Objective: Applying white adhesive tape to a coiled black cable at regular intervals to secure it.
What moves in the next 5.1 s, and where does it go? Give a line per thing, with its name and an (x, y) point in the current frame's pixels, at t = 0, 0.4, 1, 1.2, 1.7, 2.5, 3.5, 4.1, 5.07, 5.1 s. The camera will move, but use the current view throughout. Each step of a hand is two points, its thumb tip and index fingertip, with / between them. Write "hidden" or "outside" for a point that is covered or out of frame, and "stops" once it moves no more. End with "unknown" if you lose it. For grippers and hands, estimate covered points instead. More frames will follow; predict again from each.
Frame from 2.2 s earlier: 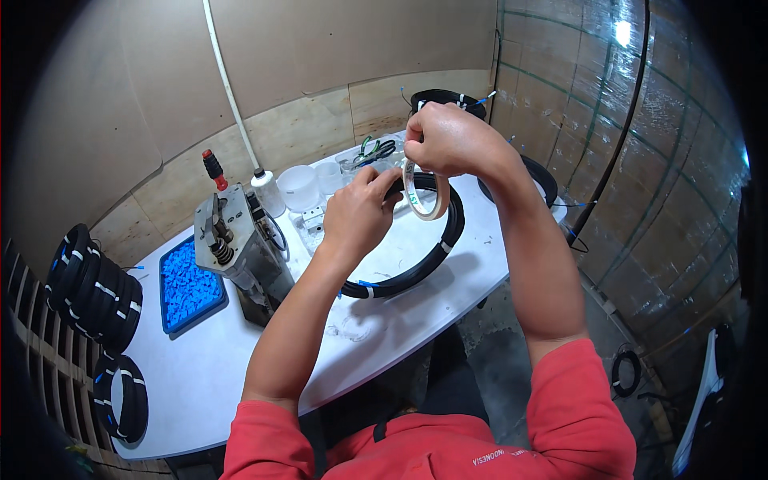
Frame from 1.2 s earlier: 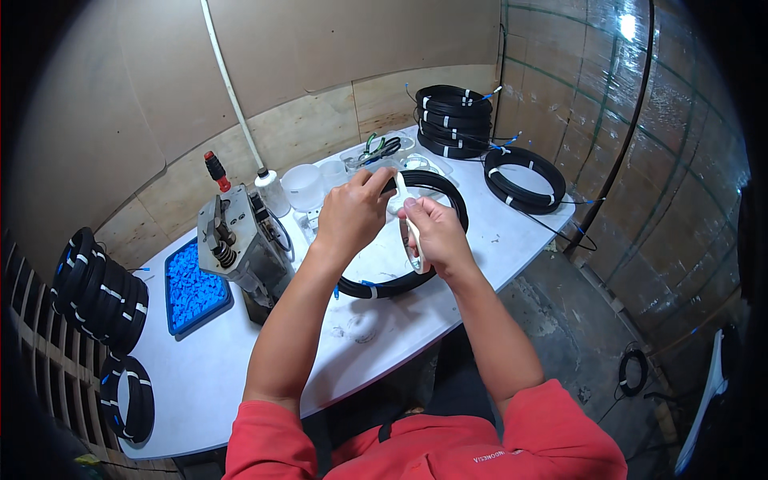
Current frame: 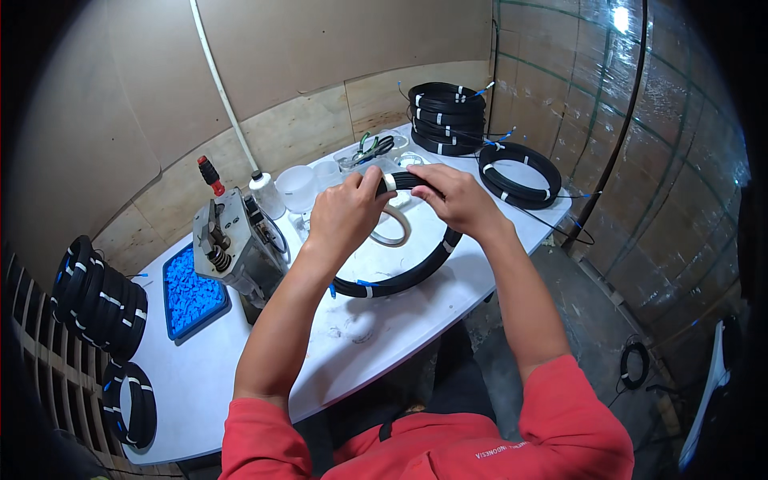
coiled black cable: (394, 235) (395, 234) (400, 238) (398, 238) (394, 236) (391, 235) (390, 232) (391, 231) (386, 225) (381, 225)
roll of white adhesive tape: (388, 226) (388, 219) (394, 235) (396, 182) (385, 138) (393, 238) hidden hidden hidden hidden
left hand: (389, 197)/(372, 183) (389, 196)/(370, 183) (396, 208)/(382, 192) (396, 205)/(380, 190) (388, 198)/(371, 183) (383, 194)/(379, 175) (393, 188)/(374, 177) (376, 189)/(370, 172) (350, 205)/(344, 200) (348, 201)/(342, 193)
right hand: (414, 196)/(409, 171) (414, 194)/(412, 170) (381, 192)/(375, 203) (379, 173)/(373, 172) (384, 159)/(386, 150) (387, 215)/(397, 203) (389, 226)/(393, 229) (445, 198)/(439, 169) (431, 202)/(440, 190) (427, 209)/(439, 190)

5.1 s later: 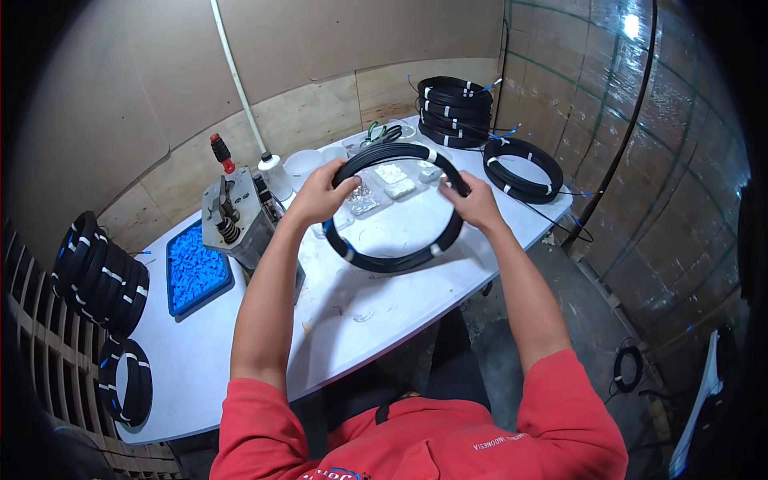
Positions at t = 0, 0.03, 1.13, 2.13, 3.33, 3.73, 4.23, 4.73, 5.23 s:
roll of white adhesive tape: hidden hidden hidden (434, 182) (433, 179) (439, 185) (436, 215) (442, 210) (438, 190)
left hand: (360, 186)/(354, 181) (359, 181)/(353, 174) (365, 183)/(362, 170) (357, 202)/(350, 181) (350, 207)/(347, 213) (365, 228)/(359, 231) (340, 197)/(333, 203) (339, 205)/(336, 213) (390, 181)/(375, 133)
right hand: (438, 188)/(447, 177) (434, 194)/(447, 177) (429, 175)/(427, 164) (431, 177)/(432, 166) (431, 176)/(432, 164) (437, 178)/(440, 165) (434, 207)/(439, 199) (441, 201)/(445, 191) (408, 173)/(397, 161)

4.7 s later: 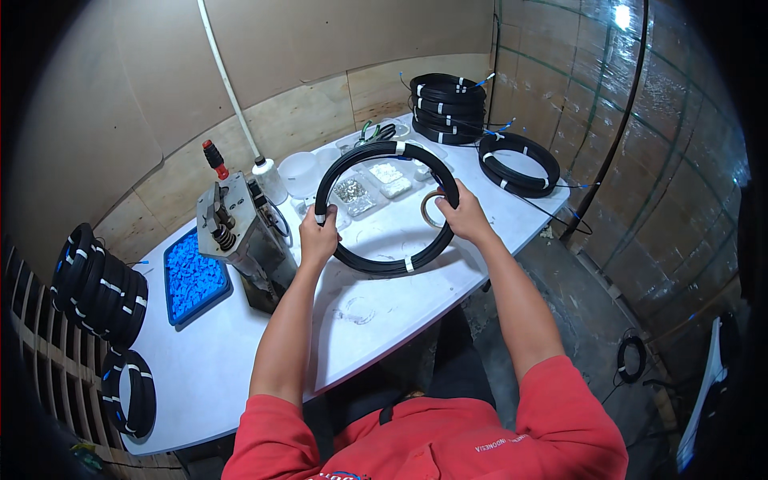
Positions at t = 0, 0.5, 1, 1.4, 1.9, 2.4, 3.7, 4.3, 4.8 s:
coiled black cable: (388, 206) (402, 213) (393, 210) (389, 209) (388, 209) (394, 213) (396, 214) (389, 215) (396, 212)
roll of white adhesive tape: (439, 209) (435, 189) (429, 167) (423, 146) (423, 148) (413, 140) (412, 171) (397, 204) (405, 222)
left hand: (336, 208)/(332, 215) (386, 182)/(369, 133) (373, 174)/(364, 167) (375, 173)/(364, 168) (377, 173)/(362, 171) (385, 143)/(379, 147) (387, 178)/(383, 145) (383, 178)/(378, 157) (391, 176)/(383, 155)
right hand: (438, 200)/(442, 189) (404, 173)/(392, 161) (432, 180)/(429, 170) (420, 177)/(418, 140) (428, 177)/(416, 138) (423, 135)/(413, 77) (416, 141)/(416, 133) (402, 205)/(409, 199) (399, 190)/(400, 195)

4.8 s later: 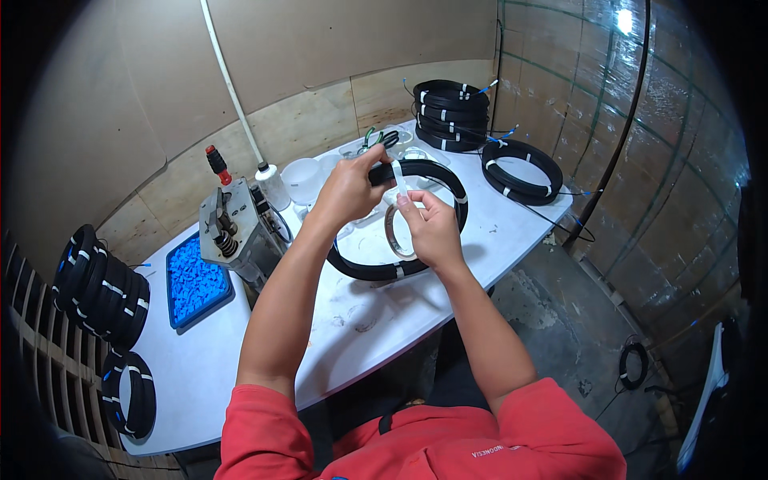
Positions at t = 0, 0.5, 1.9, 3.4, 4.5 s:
roll of white adhesive tape: (404, 230) (397, 225) (387, 211) (407, 198) (380, 150)
left hand: (391, 183)/(382, 163) (390, 186)/(381, 167) (392, 192)/(385, 169) (397, 199)/(382, 179) (387, 189)/(371, 183)
right hand: (398, 198)/(400, 202) (396, 195)/(394, 205) (383, 172)/(380, 186) (393, 185)/(388, 183) (382, 167)/(369, 138)

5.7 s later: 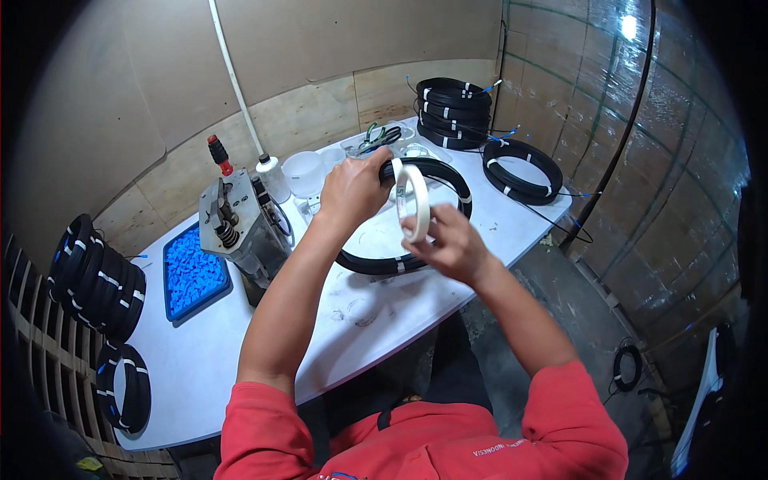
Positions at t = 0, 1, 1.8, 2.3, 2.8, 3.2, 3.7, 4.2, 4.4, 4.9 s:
roll of white adhesive tape: (413, 204) (412, 217) hidden hidden (455, 188) (449, 172) (448, 169) (452, 166) (482, 147) (464, 150)
left hand: (385, 178)/(380, 166) (390, 179)/(388, 166) (391, 178)/(387, 167) (396, 175)/(384, 166) (385, 178)/(377, 169) (391, 183)/(386, 167) (402, 179)/(394, 165) (394, 180)/(382, 168) stops
right hand: (413, 246)/(407, 243) (405, 183)/(402, 190) (404, 180)/(408, 195) (396, 232)/(399, 229) (436, 204)/(441, 159) (416, 190)/(410, 159) (429, 192)/(409, 156) (428, 192)/(413, 154) (438, 187)/(445, 139) (439, 185)/(441, 167)

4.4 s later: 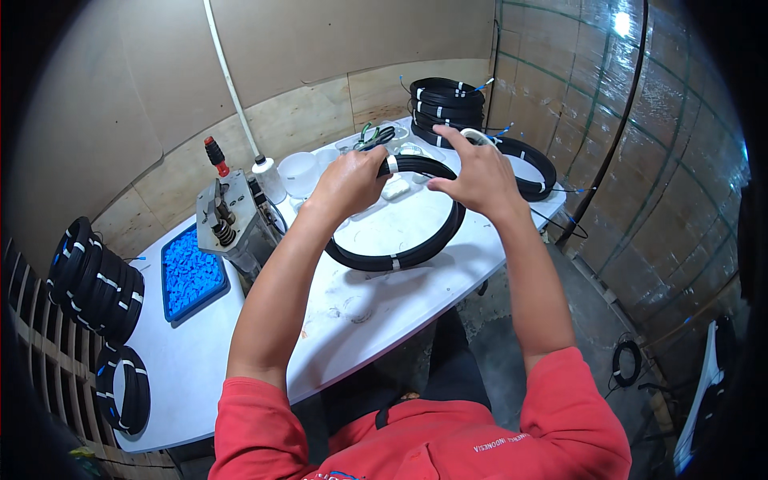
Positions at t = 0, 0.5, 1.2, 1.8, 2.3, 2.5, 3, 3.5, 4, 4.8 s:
roll of white adhesive tape: (479, 144) (461, 147) (467, 151) (460, 164) (440, 145) (456, 147) (461, 175) (463, 143) (456, 148) (442, 147)
left hand: (388, 177)/(379, 164) (392, 178)/(387, 164) (384, 181)/(377, 169) (390, 177)/(379, 168) (398, 189)/(391, 144) (358, 220)/(346, 195) (376, 174)/(366, 163) (359, 213)/(349, 200) (374, 175)/(359, 158) (374, 180)/(360, 173)
right hand: (436, 184)/(443, 136) (437, 182)/(439, 164) (448, 178)/(448, 164) (442, 189)/(446, 178) (426, 177)/(419, 155) (440, 176)/(439, 159) (430, 194)/(446, 163) (438, 165)/(440, 152) (421, 179)/(427, 150) (419, 175)/(419, 157)

